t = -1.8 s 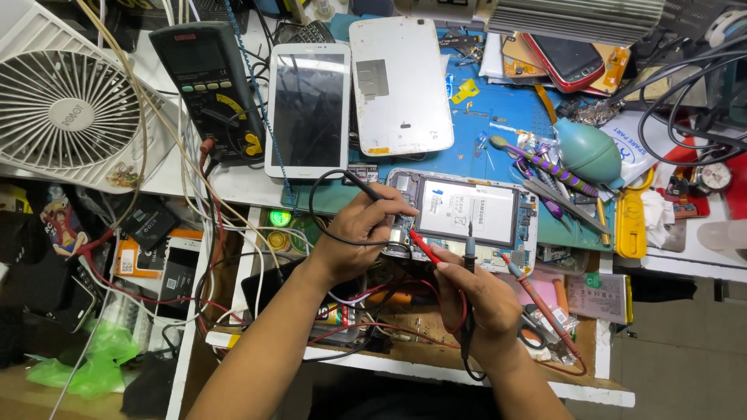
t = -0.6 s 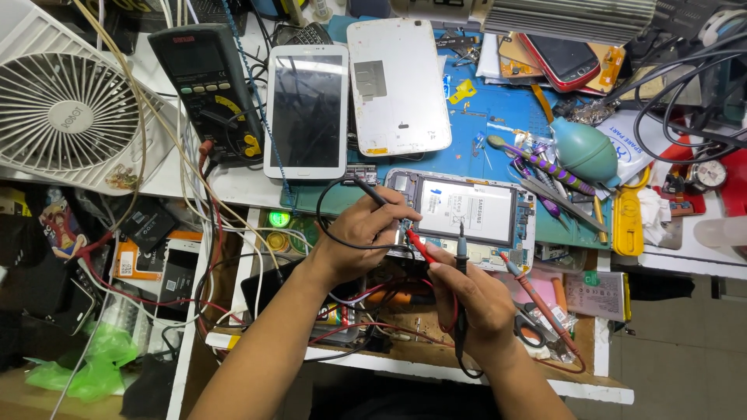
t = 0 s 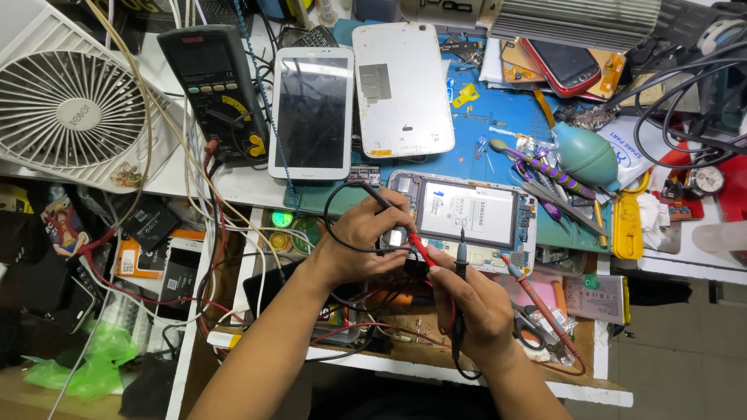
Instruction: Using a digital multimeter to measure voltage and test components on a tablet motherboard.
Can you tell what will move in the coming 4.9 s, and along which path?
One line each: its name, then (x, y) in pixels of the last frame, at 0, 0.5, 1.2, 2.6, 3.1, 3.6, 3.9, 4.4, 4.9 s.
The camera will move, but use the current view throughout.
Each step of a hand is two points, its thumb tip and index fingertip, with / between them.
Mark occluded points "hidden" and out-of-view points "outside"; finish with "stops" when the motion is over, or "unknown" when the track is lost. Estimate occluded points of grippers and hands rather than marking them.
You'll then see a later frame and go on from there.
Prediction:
black multimeter probe: (379, 199) (381, 205) (358, 187) (387, 184) (389, 185) stops
left hand: (408, 252)/(411, 228) (415, 252)/(413, 233) (376, 218)/(406, 202) (400, 216)/(421, 204) (398, 218)/(422, 205) (404, 221)/(423, 211) (403, 222)/(422, 214) stops

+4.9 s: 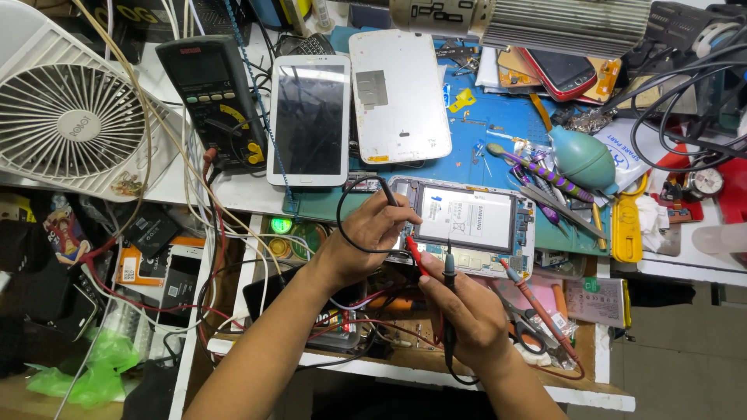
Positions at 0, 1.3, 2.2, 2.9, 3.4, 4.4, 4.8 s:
red multimeter probe: (414, 253) (416, 249) (403, 257) (393, 257) (399, 262) (385, 245) (386, 248)
black multimeter probe: (389, 195) (393, 207) (383, 206) (383, 208) (416, 192) (439, 196) (439, 196)
grey test probe with black lead: (449, 276) (590, 271) (594, 246) (466, 225) (450, 211) (466, 215) (468, 217)
left hand: (399, 229)/(417, 222) (409, 245)/(411, 235) (407, 249)/(407, 241) (414, 258)/(405, 237) (414, 252)/(404, 239) (414, 244)/(412, 240) (415, 250)/(415, 243)
right hand: (431, 295)/(424, 277) (561, 287)/(594, 247) (568, 220)/(560, 205) (438, 219)/(431, 194) (427, 195)/(419, 188) (442, 197)/(435, 196) (443, 197)/(437, 196)

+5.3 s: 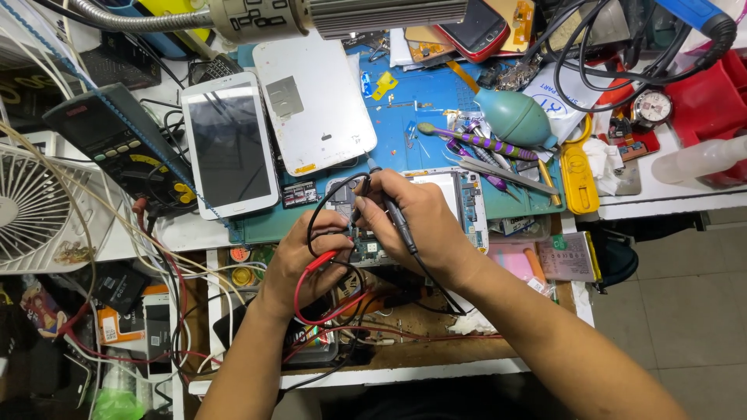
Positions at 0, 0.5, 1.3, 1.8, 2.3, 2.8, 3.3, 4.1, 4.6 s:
grey test probe with black lead: (394, 212) (397, 213) (397, 212) (396, 211) (396, 207) (399, 211) (537, 195) (539, 210) (533, 208)
right hand: (361, 197)/(356, 198) (362, 197)/(357, 198) (361, 196)/(359, 202) (361, 195)/(359, 199) (360, 195)/(356, 195) (363, 200)/(361, 183) (509, 177)/(503, 134) (497, 189)/(495, 188) (496, 188)/(493, 187)

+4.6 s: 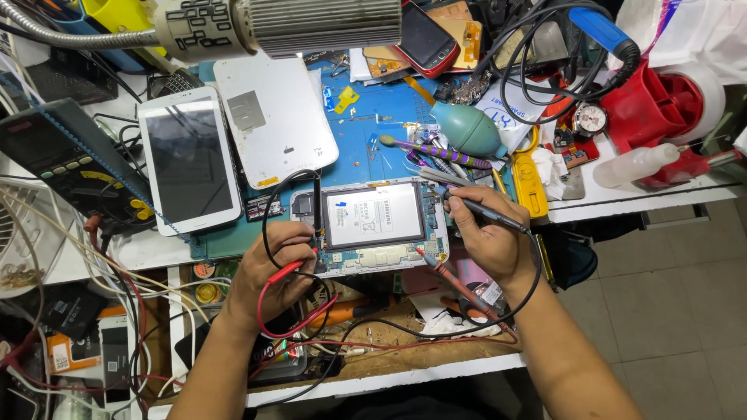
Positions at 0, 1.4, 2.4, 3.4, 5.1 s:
red multimeter probe: (286, 271) (301, 266) (293, 267) (296, 264) (298, 263)

